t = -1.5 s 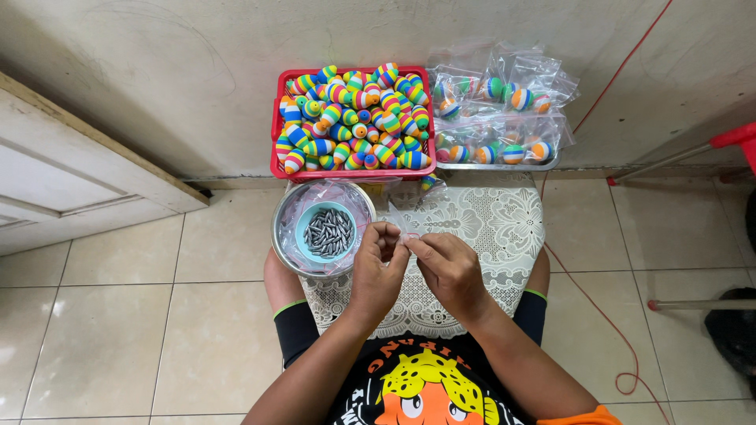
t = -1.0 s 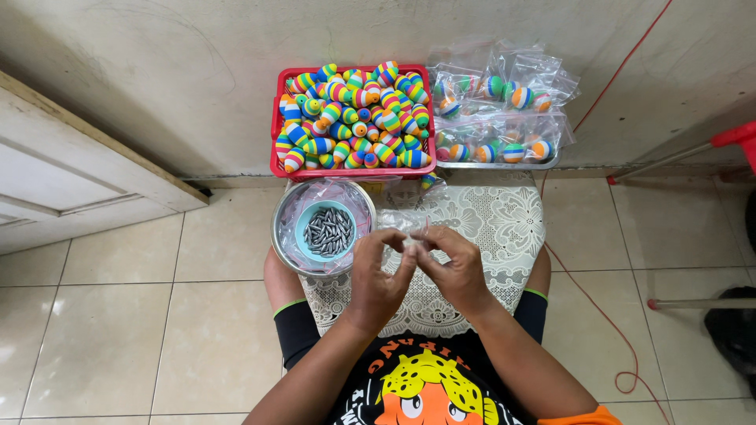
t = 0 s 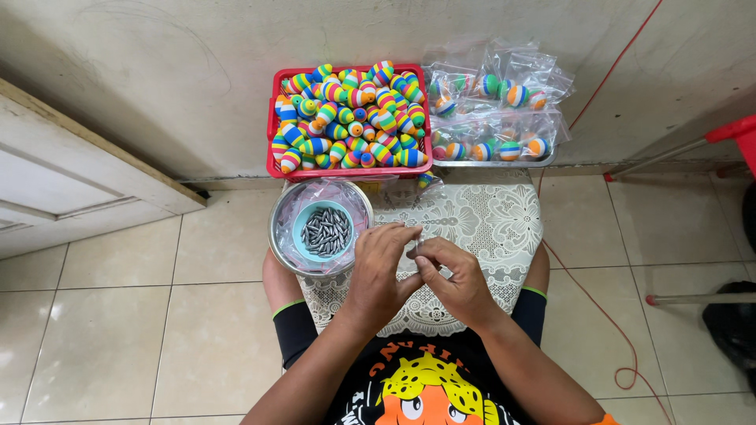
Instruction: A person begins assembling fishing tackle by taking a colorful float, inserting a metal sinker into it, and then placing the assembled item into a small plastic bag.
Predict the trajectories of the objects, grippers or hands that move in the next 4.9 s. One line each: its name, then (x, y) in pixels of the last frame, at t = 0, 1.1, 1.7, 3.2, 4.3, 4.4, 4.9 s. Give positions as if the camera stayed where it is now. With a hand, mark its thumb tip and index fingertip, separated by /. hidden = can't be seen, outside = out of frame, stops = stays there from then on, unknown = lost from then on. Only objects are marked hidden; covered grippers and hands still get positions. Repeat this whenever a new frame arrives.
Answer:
small clear zip bag: (408, 244) (409, 259) (400, 256) (380, 257) (349, 254) (353, 256) (369, 253)
left hand: (428, 269)/(421, 227) (429, 266)/(426, 232) (419, 262)/(413, 231) (402, 260)/(387, 229) (371, 255)/(353, 228) (374, 259)/(358, 230) (393, 257)/(376, 226)
right hand: (419, 255)/(408, 258) (419, 262)/(412, 262) (411, 262)/(404, 258) (408, 171)/(413, 147) (289, 167)/(283, 168) (289, 167)/(282, 167) (301, 173)/(278, 153)

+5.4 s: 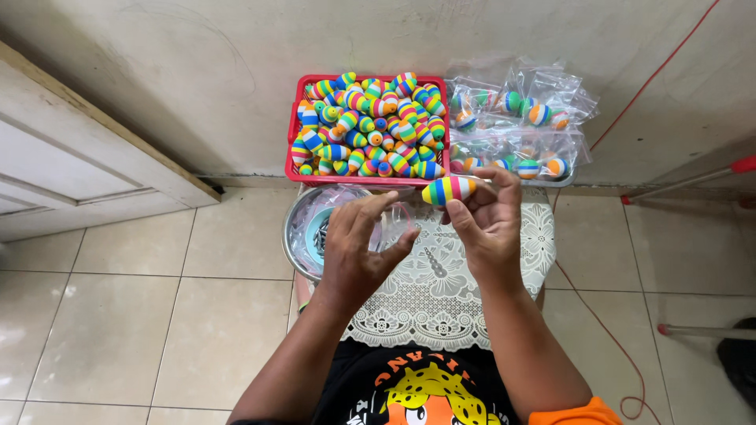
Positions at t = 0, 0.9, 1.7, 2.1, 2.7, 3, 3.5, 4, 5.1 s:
small clear zip bag: (392, 224) (421, 242) (423, 237) (419, 233) (411, 231) (419, 238) (426, 239) (425, 242) (417, 245)
rainbow striped fishing float: (449, 190) (442, 232) (420, 243) (410, 238) (403, 231) (408, 242) (422, 244) (421, 246) (407, 247)
left hand: (417, 229)/(395, 191) (446, 244)/(440, 205) (436, 247)/(439, 209) (419, 248)/(411, 214) (419, 244)/(410, 216) (422, 249)/(410, 224) (427, 233)/(429, 232) (428, 235)/(428, 236) (427, 237)/(426, 237)
right hand: (453, 205)/(476, 174) (433, 253)/(465, 217) (439, 239)/(433, 239) (448, 239)/(438, 239) (431, 248)/(427, 248) (439, 243)/(434, 247) (439, 245)/(449, 238) (435, 241)/(431, 247) (427, 244)/(428, 242)

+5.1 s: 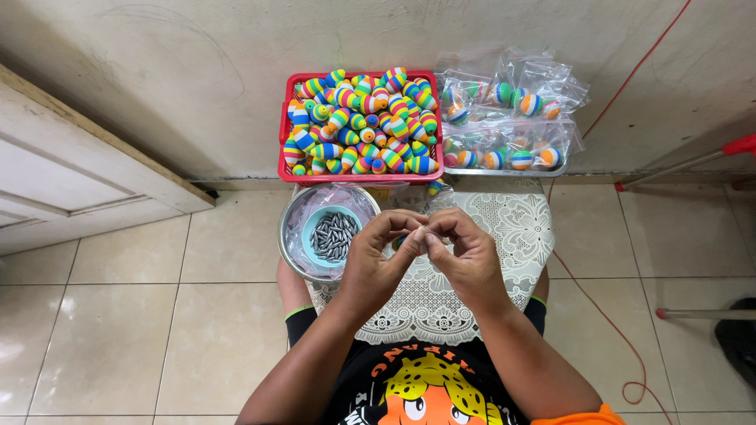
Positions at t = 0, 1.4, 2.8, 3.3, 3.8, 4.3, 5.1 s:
small clear zip bag: (413, 240) (412, 242) (434, 255) (462, 209) (459, 198) (448, 194) (446, 195)
rainbow striped fishing float: (403, 242) (407, 249) (434, 257) (464, 209) (467, 192) (455, 189) (451, 189)
left hand: (423, 231)/(422, 231) (401, 231)/(402, 237) (426, 265)/(421, 247) (425, 276)/(422, 259) (430, 280)/(429, 264) (426, 280)/(429, 268) (329, 240)/(330, 238)
right hand: (423, 238)/(424, 236) (421, 252)/(424, 255) (440, 261)/(435, 245) (482, 213)/(477, 207) (470, 206)/(467, 204) (455, 201)/(456, 198) (453, 235)/(457, 231)

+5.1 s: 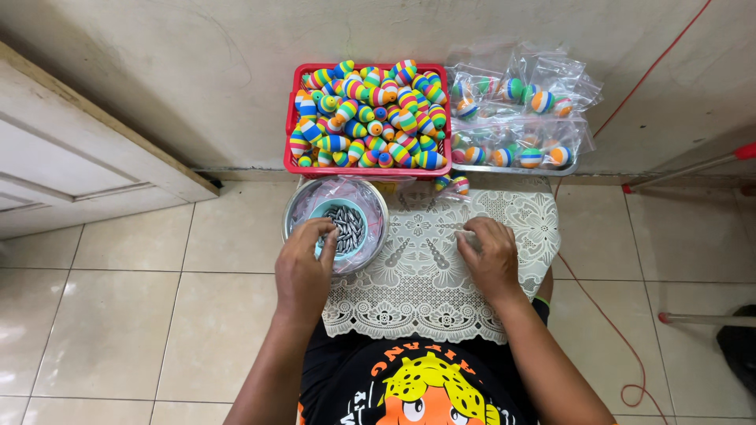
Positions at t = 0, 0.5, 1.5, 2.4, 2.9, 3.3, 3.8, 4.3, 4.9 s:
blue-banded striped fishing float: (429, 161) (429, 161) (425, 159) (445, 200) (438, 213) (424, 237) (426, 234) (425, 239) (432, 236)
small clear zip bag: hidden hidden hidden (350, 252) (342, 229) (370, 221) (387, 228) (387, 231) (410, 196)
left hand: (334, 231)/(335, 230) (356, 232)/(353, 232) (362, 239)/(359, 236) (365, 255)/(359, 247) (333, 215)/(333, 219) (364, 218)/(353, 203) (372, 222)/(376, 219) (373, 219)/(378, 223) (359, 220)/(352, 211)
right hand: (459, 231)/(464, 227) (434, 239)/(438, 241) (423, 172)/(431, 151) (450, 201)/(443, 182) (443, 213)/(433, 198) (410, 226)/(401, 217) (403, 228)/(402, 225) (400, 235)/(398, 232) (424, 209)/(413, 216)

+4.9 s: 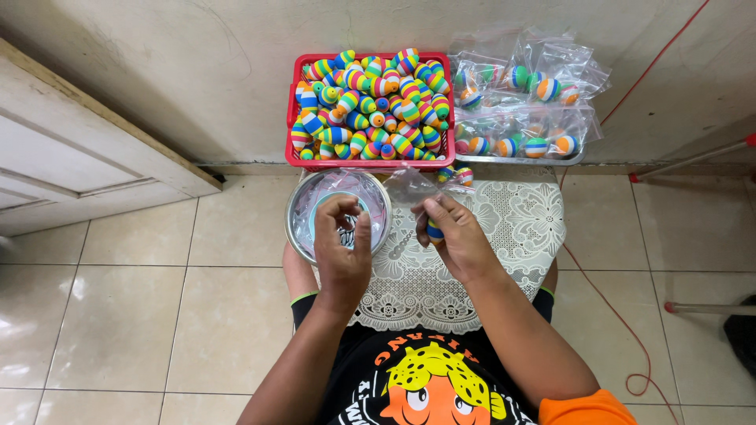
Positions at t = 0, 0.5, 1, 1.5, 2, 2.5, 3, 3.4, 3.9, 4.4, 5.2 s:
blue-banded striped fishing float: (435, 229) (431, 222) (439, 233) (456, 233) (448, 232) (449, 236) (451, 253) (451, 249) (471, 235) (458, 239) (458, 246)
small clear zip bag: (412, 189) (422, 182) (413, 214) (408, 229) (412, 233) (412, 230) (414, 237) (412, 240) (422, 222) (415, 230) (408, 240)
left hand: (360, 214)/(353, 205) (436, 236)/(421, 221) (426, 242)/(419, 190) (432, 244)/(414, 199) (437, 252)/(424, 198) (418, 228)/(414, 219) (415, 222)/(420, 228) (407, 216)/(422, 236) (397, 217)/(408, 226) (433, 237)/(429, 198) (431, 248)/(431, 214)
right hand: (427, 202)/(416, 209) (435, 195)/(417, 203) (417, 224)/(420, 230) (438, 215)/(429, 219) (422, 223)/(419, 230) (425, 224)/(425, 244) (422, 250)/(413, 228) (422, 241)/(420, 241) (445, 225)/(446, 236) (428, 232)/(422, 227) (426, 237)/(412, 230)

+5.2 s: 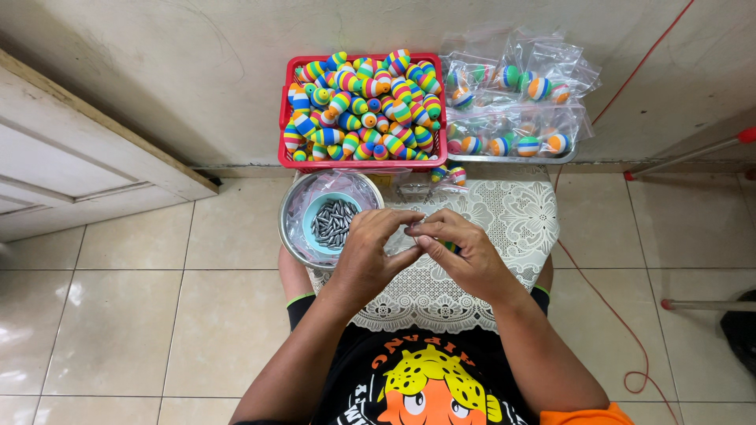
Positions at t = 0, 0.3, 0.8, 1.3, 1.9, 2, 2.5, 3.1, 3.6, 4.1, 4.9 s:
blue-banded striped fishing float: (450, 246) (449, 244) (445, 249) (446, 248) (460, 231) (456, 227) (442, 219) (424, 226) (416, 228) (404, 224) (394, 226)
small clear zip bag: (400, 240) (402, 239) (401, 240) (400, 240) (397, 233) (397, 232) (399, 230) (403, 234) (415, 230) (411, 223) (405, 224)
left hand: (424, 248)/(423, 214) (425, 256)/(421, 207) (424, 248)/(421, 214) (424, 254)/(421, 214) (422, 242)/(418, 205) (422, 242)/(416, 202) (420, 240)/(414, 196) (429, 243)/(425, 205) (430, 241)/(428, 205) (423, 238)/(387, 177) (418, 228)/(409, 214)
right hand: (418, 237)/(404, 230) (422, 231)/(406, 227) (416, 245)/(408, 230) (417, 244)/(406, 233) (458, 215)/(452, 202) (450, 228)/(452, 201) (435, 237)/(450, 207) (436, 236)/(439, 220) (418, 242)/(424, 218) (432, 227)/(428, 224) (424, 237)/(420, 233)

